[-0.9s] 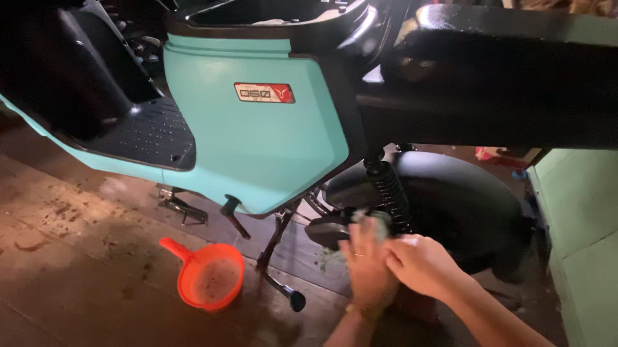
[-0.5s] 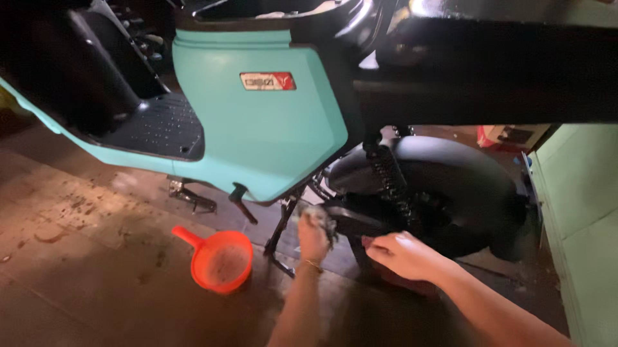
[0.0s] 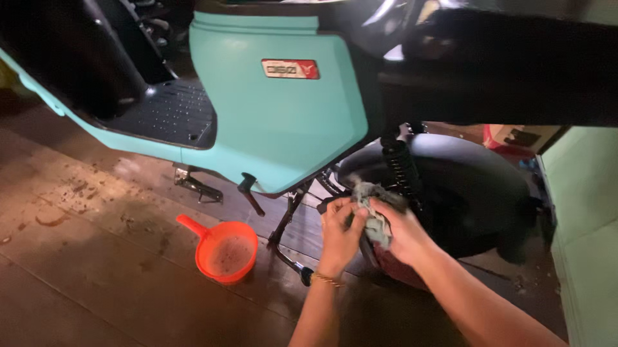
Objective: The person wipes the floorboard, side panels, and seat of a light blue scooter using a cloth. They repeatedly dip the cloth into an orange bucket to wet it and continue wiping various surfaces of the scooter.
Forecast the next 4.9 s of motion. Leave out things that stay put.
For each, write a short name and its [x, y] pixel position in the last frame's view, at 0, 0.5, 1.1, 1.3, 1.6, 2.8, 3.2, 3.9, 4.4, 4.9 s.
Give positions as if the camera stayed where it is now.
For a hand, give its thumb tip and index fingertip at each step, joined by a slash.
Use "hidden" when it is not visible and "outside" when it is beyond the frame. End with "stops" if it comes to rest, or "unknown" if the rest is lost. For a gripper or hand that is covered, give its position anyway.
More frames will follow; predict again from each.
grey cleaning cloth: [373, 213] [313, 203] [374, 218] [340, 189] [373, 207] [405, 228] [424, 238] [436, 262] [410, 271] [398, 255]
left hand: [354, 209]/[355, 205] [300, 222]/[305, 221] [310, 212]/[312, 208] [323, 209]/[321, 205] [333, 218]/[323, 206] [381, 235]/[373, 220] [403, 267]/[411, 256] [405, 260]/[406, 256] [412, 254]/[411, 249] [414, 248]/[412, 237]
right hand: [380, 197]/[366, 201] [327, 217]/[319, 204] [377, 230]/[370, 222] [342, 211]/[340, 201] [384, 231]/[380, 214] [413, 244]/[404, 228] [420, 240]/[439, 232] [442, 265]/[445, 261] [368, 277]/[377, 263] [354, 252]/[356, 249]

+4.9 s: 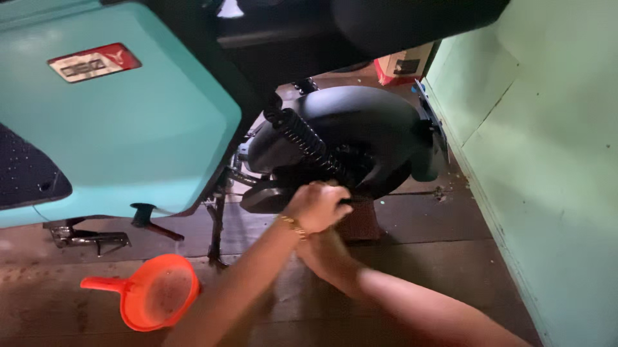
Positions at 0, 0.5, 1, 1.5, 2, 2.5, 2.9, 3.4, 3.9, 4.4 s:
grey cleaning cloth: [338, 219] [324, 208] [290, 287] [166, 288] [191, 305] [338, 303] [401, 264] [395, 262] [386, 254] [391, 265]
orange bucket with long handle: [159, 292] [159, 292] [159, 292] [159, 292] [174, 299] [321, 300] [393, 267] [395, 257] stops
left hand: [349, 210]/[344, 199] [298, 216]/[296, 208] [221, 248]/[217, 244] [156, 285]/[158, 280] [192, 293]/[194, 281] [328, 301]/[331, 296] [402, 275]/[401, 271] [391, 270]/[389, 266] [379, 265]/[381, 250] [373, 247]/[365, 239]
right hand: [297, 235]/[298, 230] [289, 231]/[291, 223] [289, 285]/[292, 270] [162, 278]/[171, 268] [195, 289]/[194, 281] [343, 287]/[337, 277] [413, 253]/[409, 252] [404, 238]/[411, 239] [377, 271]/[371, 258] [389, 254]/[386, 244]

